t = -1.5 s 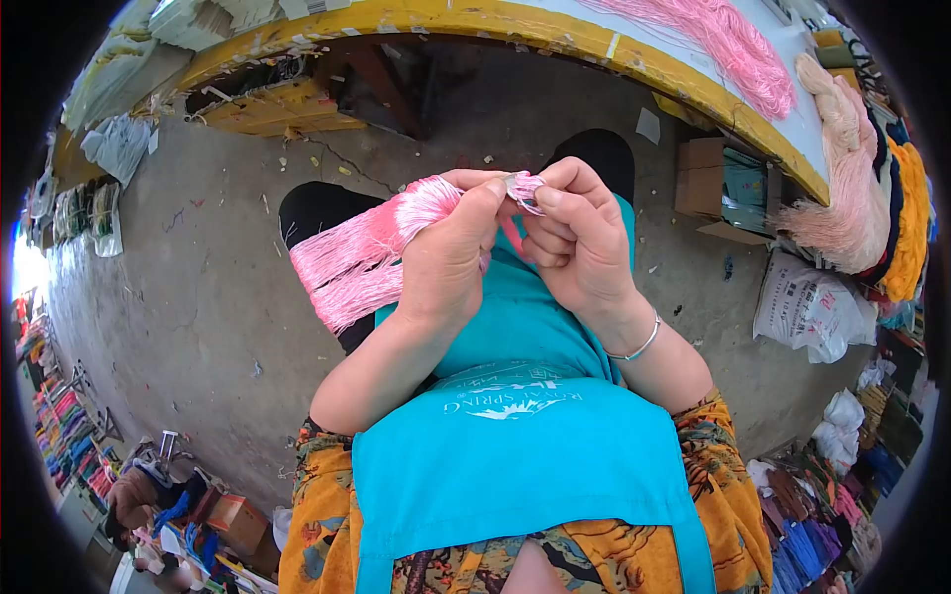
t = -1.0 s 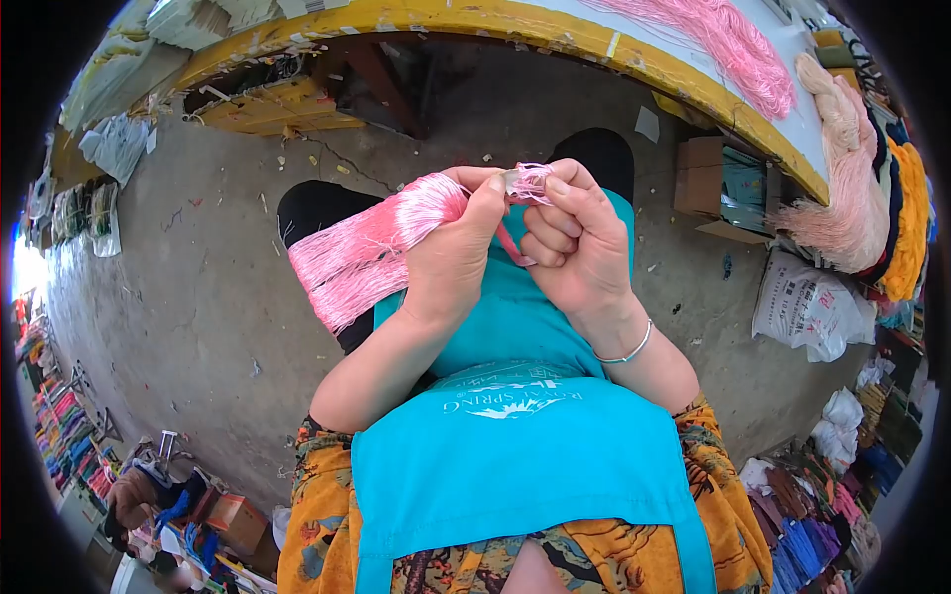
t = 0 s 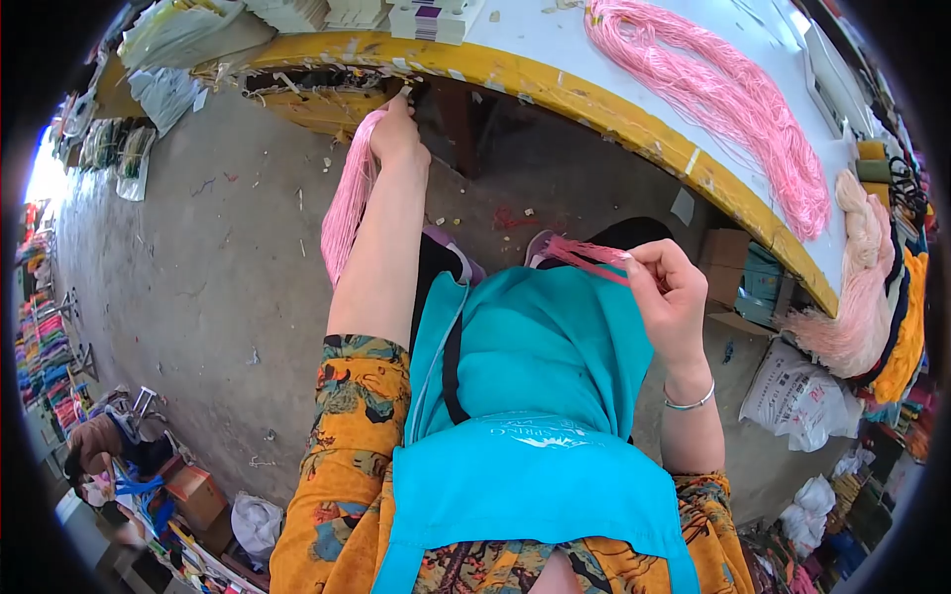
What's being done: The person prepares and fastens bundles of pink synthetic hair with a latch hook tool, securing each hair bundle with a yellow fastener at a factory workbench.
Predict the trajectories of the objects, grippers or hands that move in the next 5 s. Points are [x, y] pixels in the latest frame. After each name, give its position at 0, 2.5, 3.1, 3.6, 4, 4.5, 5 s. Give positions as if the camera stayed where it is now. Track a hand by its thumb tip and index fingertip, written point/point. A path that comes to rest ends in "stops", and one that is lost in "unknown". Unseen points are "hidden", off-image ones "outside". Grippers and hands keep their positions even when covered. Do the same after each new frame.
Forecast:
thick pink thread bundle: [351, 186] hidden hidden [598, 313] [560, 273] [379, 211] [308, 209]

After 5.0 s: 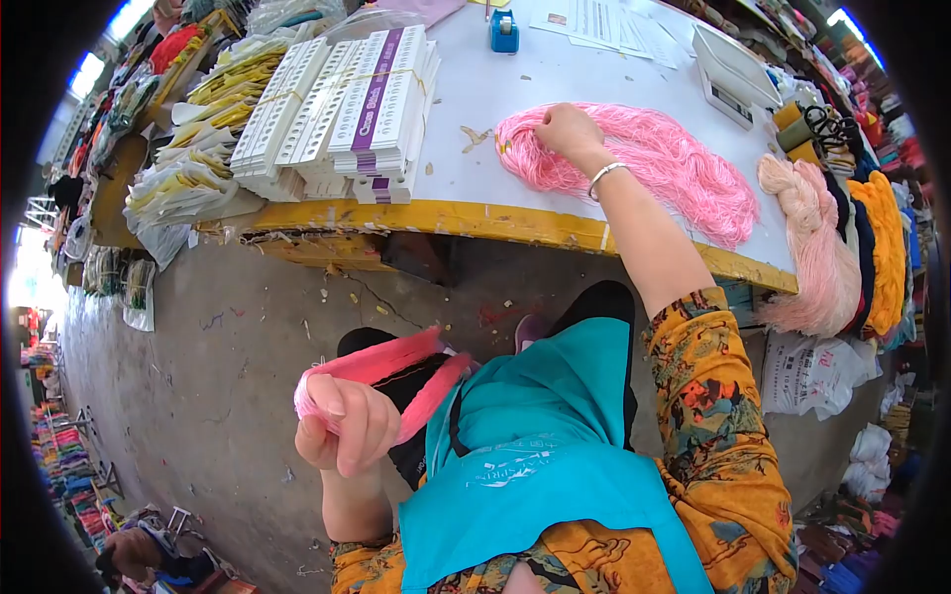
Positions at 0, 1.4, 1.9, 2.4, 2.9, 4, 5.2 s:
thick pink thread bundle: [364, 371] [398, 387] [387, 406] [357, 430] [250, 515] [404, 383] [437, 374]
thin pink thread skein: hidden [628, 135] [694, 143] [812, 133] [891, 163] [501, 384] [516, 328]
small yellow and white label: hidden hidden hidden hidden hidden [504, 334] [523, 326]
left hand: [299, 422]/[333, 417] [315, 406]/[356, 414] [305, 420]/[345, 429] [193, 459]/[183, 422] unknown
right hand: [540, 129]/[546, 128] [635, 124]/[633, 118] [691, 107]/[684, 90] unknown

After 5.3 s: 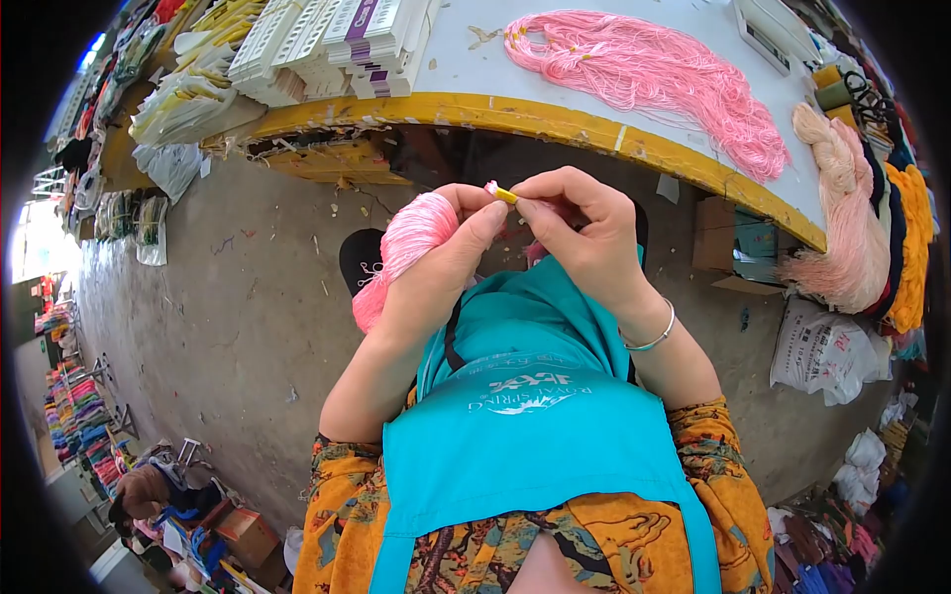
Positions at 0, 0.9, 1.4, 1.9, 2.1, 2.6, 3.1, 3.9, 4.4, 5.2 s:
thin pink thread skein: [499, 196] [493, 199] [502, 208] [507, 206] [529, 196] [508, 187] [511, 192] [518, 197] [536, 215] [507, 216]
small yellow and white label: [507, 196] [496, 202] [502, 209] [507, 196] [516, 167] [506, 184] [507, 181] [523, 199] [533, 210] hidden
left hand: [492, 210]/[495, 209] [491, 205]/[490, 212] [489, 214]/[490, 216] [486, 207]/[493, 212] [495, 198]/[514, 192] [503, 204]/[498, 159] [506, 207]/[483, 144] [523, 211]/[526, 201] [499, 202]/[508, 223] [499, 211]/[508, 232]
right hand: [526, 208]/[517, 196] [514, 215]/[516, 201] [526, 207]/[520, 215] [523, 213]/[520, 207] [550, 183]/[525, 186] [524, 209]/[512, 207] [538, 196]/[528, 201] [539, 195]/[528, 185] [549, 191]/[544, 203] [500, 213]/[529, 225]

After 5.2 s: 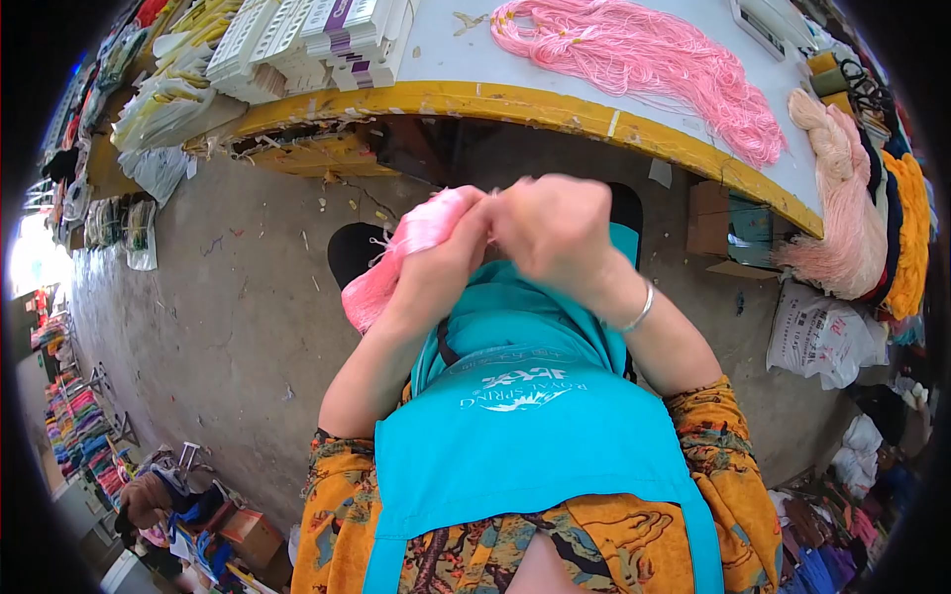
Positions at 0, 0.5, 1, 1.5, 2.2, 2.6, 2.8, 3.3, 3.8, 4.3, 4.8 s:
thick pink thread bundle: [409, 242] [416, 256] [436, 278] [392, 254] [394, 250] [389, 251] [395, 262] [404, 254] [401, 246] [405, 250] [376, 237]
thin pink thread skein: [498, 208] [517, 184] [540, 187] [536, 223] [513, 240] [507, 231] [510, 241] [504, 247] [499, 247] [507, 242] [510, 239]
small yellow and white label: hidden hidden hidden [509, 227] [510, 213] [505, 206] [504, 215] [506, 218] [507, 221] [509, 224] [453, 171]
left hand: [489, 203]/[499, 225] [498, 204]/[510, 181] [519, 266]/[530, 189] [495, 219]/[531, 217] [484, 230]/[496, 237] [472, 214]/[477, 200] [494, 230]/[494, 214] [492, 234]/[486, 242] [488, 218]/[487, 224] [494, 212]/[497, 220] [439, 171]/[441, 181]
right hand: [490, 206]/[522, 217] [519, 188]/[518, 199] [541, 205]/[543, 199] [560, 221]/[537, 234] [531, 226]/[526, 231] [528, 219]/[523, 227] [526, 228]/[524, 234] [526, 248]/[537, 245] [539, 246]/[509, 223] [546, 257]/[522, 236] [561, 248]/[542, 233]

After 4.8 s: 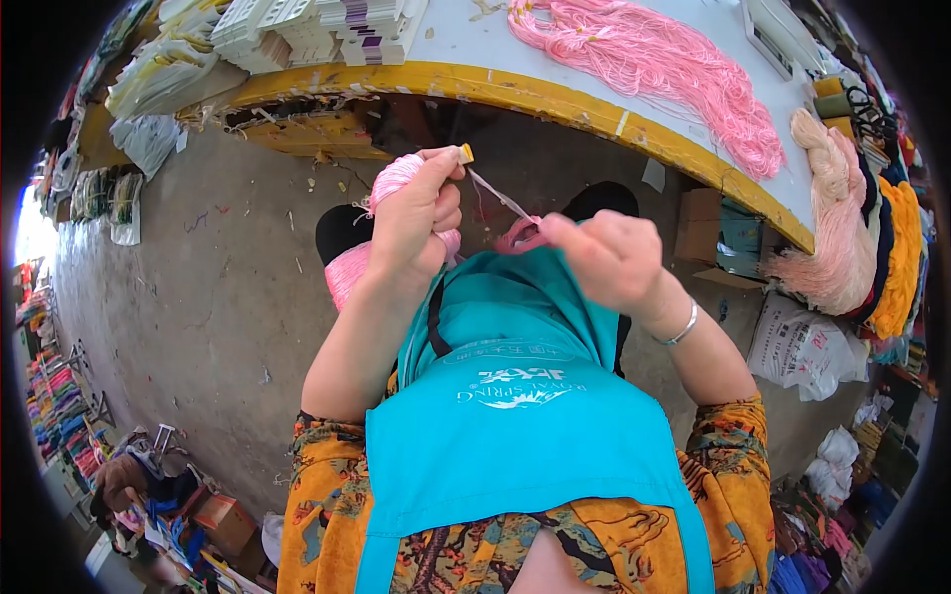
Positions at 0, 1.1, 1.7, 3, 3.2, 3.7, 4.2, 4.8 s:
thick pink thread bundle: [379, 215] [333, 175] [376, 189] hidden hidden hidden [615, 189] [532, 216]
thin pink thread skein: [522, 227] [550, 212] [617, 169] hidden hidden hidden [632, 173] hidden
small yellow and white label: [465, 153] [368, 103] hidden hidden hidden hidden hidden hidden
left hand: [451, 151]/[451, 162] [368, 102]/[369, 103] [384, 114]/[437, 122] unknown
right hand: [571, 241]/[556, 224] [607, 193]/[602, 185] [690, 113]/[640, 53] unknown

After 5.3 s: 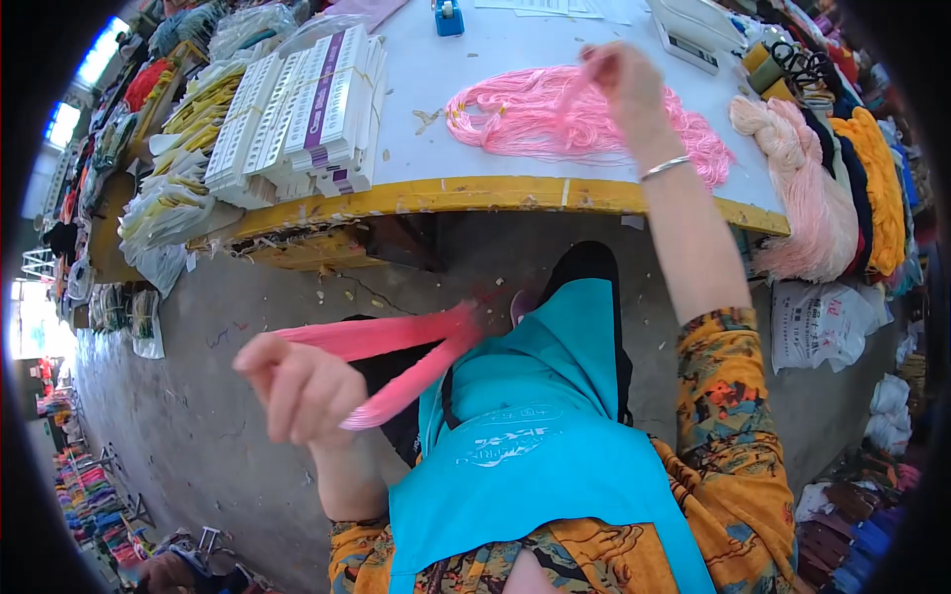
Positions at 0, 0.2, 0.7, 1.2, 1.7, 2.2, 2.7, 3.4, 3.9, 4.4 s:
thick pink thread bundle: [386, 353] [305, 387] [220, 495] [328, 431] [368, 364] [373, 317] [389, 321] [398, 338] [424, 352] [398, 340]
thin pink thread skein: [580, 92] [703, 67] [841, 118] [371, 423] [432, 305] [441, 283] [468, 290] [476, 260] [493, 254] [496, 282]
left hand: [243, 359]/[235, 364] [135, 424]/[135, 437] unknown
right hand: [609, 45]/[596, 49] outside unknown

